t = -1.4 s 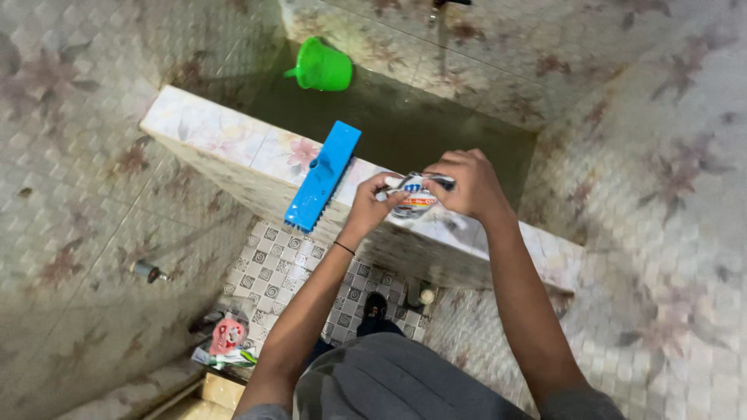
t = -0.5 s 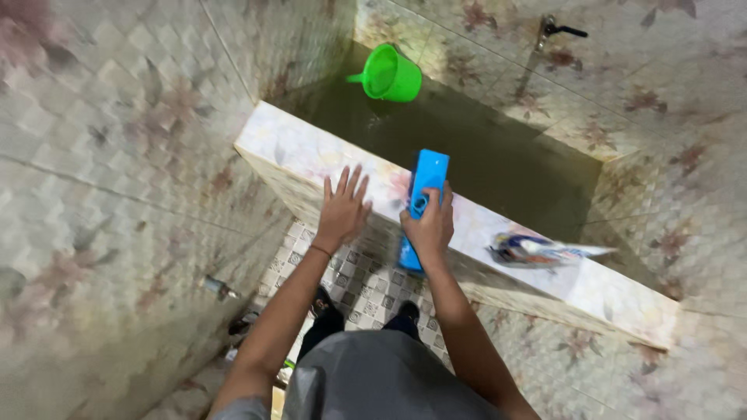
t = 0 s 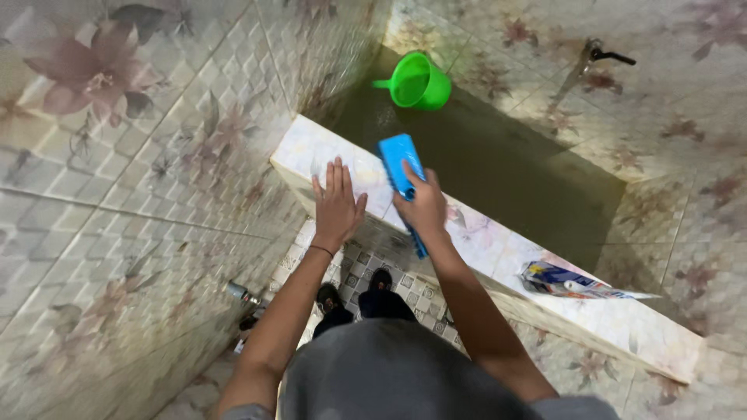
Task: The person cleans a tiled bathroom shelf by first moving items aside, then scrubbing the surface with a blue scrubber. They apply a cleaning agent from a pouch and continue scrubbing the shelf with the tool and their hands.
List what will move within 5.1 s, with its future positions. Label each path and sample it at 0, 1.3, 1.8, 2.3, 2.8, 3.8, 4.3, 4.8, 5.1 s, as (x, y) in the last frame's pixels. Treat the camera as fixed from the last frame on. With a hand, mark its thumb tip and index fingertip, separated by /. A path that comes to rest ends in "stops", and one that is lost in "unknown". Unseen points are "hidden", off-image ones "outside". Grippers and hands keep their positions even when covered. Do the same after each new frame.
blue scrub brush: (407, 192) (355, 171) (364, 156) (370, 141) (354, 160) (345, 137) (333, 141) (338, 123) (345, 146)
left hand: (362, 194)/(339, 167) (360, 207)/(349, 171) (355, 212)/(349, 176) (353, 208)/(346, 173) (335, 171)/(342, 127) (327, 166)/(321, 126) (327, 180)/(302, 144) (344, 157)/(314, 125) (352, 182)/(317, 157)
right hand: (394, 200)/(405, 166) (352, 174)/(346, 138) (352, 163)/(343, 128) (357, 154)/(358, 115) (350, 173)/(340, 142) (336, 162)/(347, 121) (330, 171)/(332, 120) (331, 140)/(337, 104) (338, 159)/(337, 131)

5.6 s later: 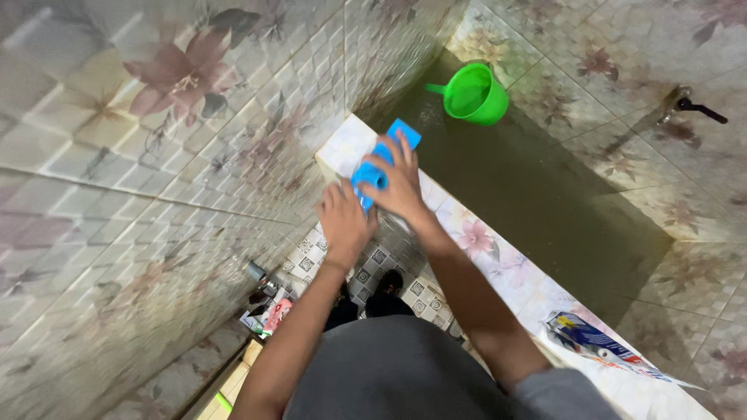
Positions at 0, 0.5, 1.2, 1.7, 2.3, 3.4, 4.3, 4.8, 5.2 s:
blue scrub brush: (373, 174) (384, 172) (394, 206) (402, 213) (422, 227) (445, 233) (443, 227) (418, 231) (419, 208)
left hand: (374, 208)/(347, 180) (387, 205)/(360, 176) (395, 238)/(371, 206) (376, 232)/(398, 188) (406, 239)/(413, 196) (437, 209)/(426, 207) (438, 195)/(429, 196) (415, 198)/(407, 201) (412, 181)/(403, 179)
right hand: (365, 185)/(369, 162) (377, 185)/(379, 161) (383, 217)/(389, 192) (402, 233)/(420, 199) (413, 238)/(441, 215) (431, 249)/(461, 226) (428, 241)/(461, 224) (404, 244)/(439, 227) (400, 222)/(435, 208)

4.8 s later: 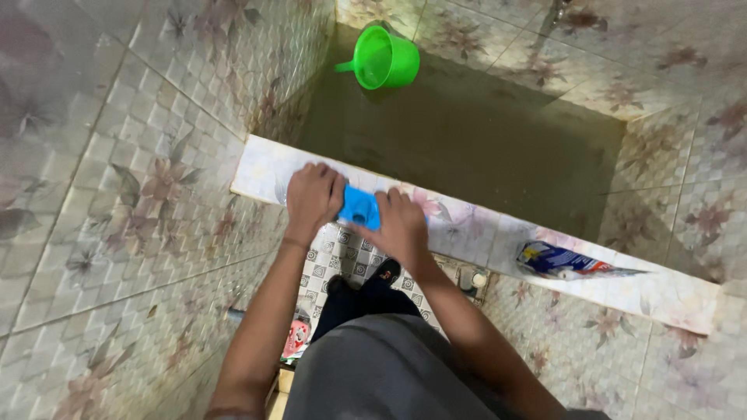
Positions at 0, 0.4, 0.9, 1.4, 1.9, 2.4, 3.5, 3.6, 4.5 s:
blue scrub brush: (360, 208) (354, 185) (350, 178) (339, 180) (344, 183) (368, 203) (418, 209) (422, 198) (429, 214)
left hand: (344, 177)/(339, 182) (336, 161)/(328, 163) (337, 160)/(332, 160) (324, 157)/(320, 159) (328, 159)/(323, 163) (353, 182)/(347, 185) (415, 196)/(404, 190) (421, 184)/(406, 180) (442, 234)/(421, 197)
right hand: (350, 226)/(380, 196) (341, 205)/(371, 179) (335, 198)/(365, 172) (326, 198)/(354, 171) (333, 202)/(361, 172) (357, 220)/(382, 196) (408, 226)/(431, 199) (412, 213)/(437, 189) (430, 228)/(446, 204)

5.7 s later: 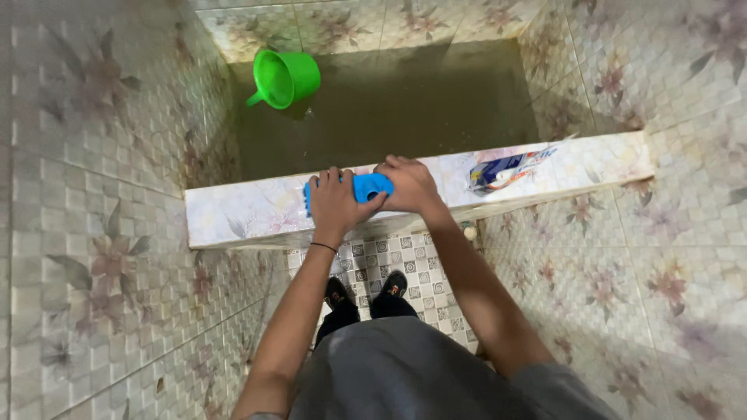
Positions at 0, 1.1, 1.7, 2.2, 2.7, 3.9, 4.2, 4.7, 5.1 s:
blue scrub brush: (368, 189) (337, 222) (355, 225) (363, 220) (361, 219) (360, 225) (369, 223) (443, 222) (449, 185)
Mama cleaning agent pouch: (507, 170) (507, 170) (507, 170) (507, 170) (502, 196) (237, 243) (266, 206) stops
left hand: (385, 195)/(350, 182) (355, 227)/(317, 215) (373, 236)/(339, 218) (379, 228)/(344, 211) (377, 227)/(343, 215) (374, 238)/(338, 216) (384, 233)/(354, 199) (459, 239)/(434, 212) (471, 193)/(433, 177)
right hand: (378, 200)/(380, 175) (352, 228)/(350, 206) (363, 233)/(365, 206) (549, 224)/(544, 172) (523, 180)/(517, 174) (214, 253)/(198, 241) (253, 230)/(250, 206) (464, 218)/(465, 213) (463, 177)/(462, 166)

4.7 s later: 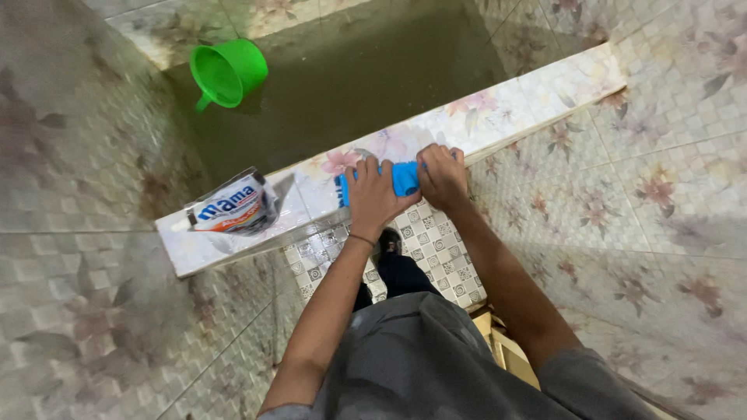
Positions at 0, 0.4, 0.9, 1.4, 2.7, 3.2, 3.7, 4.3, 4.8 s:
blue scrub brush: (399, 180) (394, 141) (444, 114) (423, 117) (425, 119) (493, 85) (488, 107) (432, 122) (463, 143)
left hand: (419, 191)/(387, 172) (417, 142)/(376, 138) (468, 118)/(426, 109) (423, 109)/(410, 106) (414, 104)/(405, 106) (487, 69)/(475, 73) (480, 94)/(470, 100) (420, 107)/(412, 113) (457, 128)/(448, 128)
right hand: (418, 169)/(418, 164) (405, 128)/(402, 117) (454, 80)/(456, 81) (433, 87)/(439, 96) (435, 87)/(440, 97) (509, 51)/(510, 59) (495, 71)/(497, 82) (440, 86)/(445, 94) (478, 113)/(482, 126)

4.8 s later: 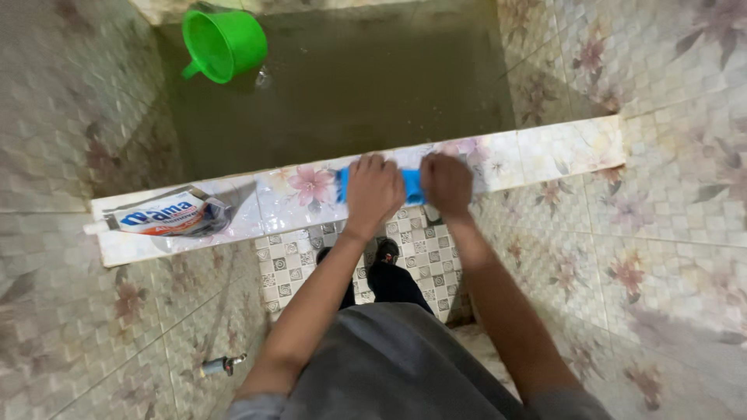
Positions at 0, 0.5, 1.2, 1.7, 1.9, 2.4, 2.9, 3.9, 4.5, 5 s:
blue scrub brush: (404, 187) (415, 156) (467, 161) (460, 146) (482, 134) (472, 154) (479, 146) (526, 125) (511, 133) (544, 126)
left hand: (398, 173)/(392, 170) (409, 139)/(400, 144) (460, 143)/(448, 150) (451, 125)/(438, 140) (477, 115)/(466, 122) (468, 134)/(455, 142) (480, 123)/(465, 129) (534, 99)/(515, 107) (515, 109)/(495, 118) (557, 97)/(536, 104)
right hand: (425, 160)/(427, 172) (432, 131)/(435, 141) (480, 129)/(478, 136) (476, 114)/(477, 126) (492, 104)/(490, 112) (486, 131)/(486, 140) (496, 119)/(495, 129) (546, 106)/(541, 120) (533, 110)/(527, 118) (567, 99)/(560, 113)

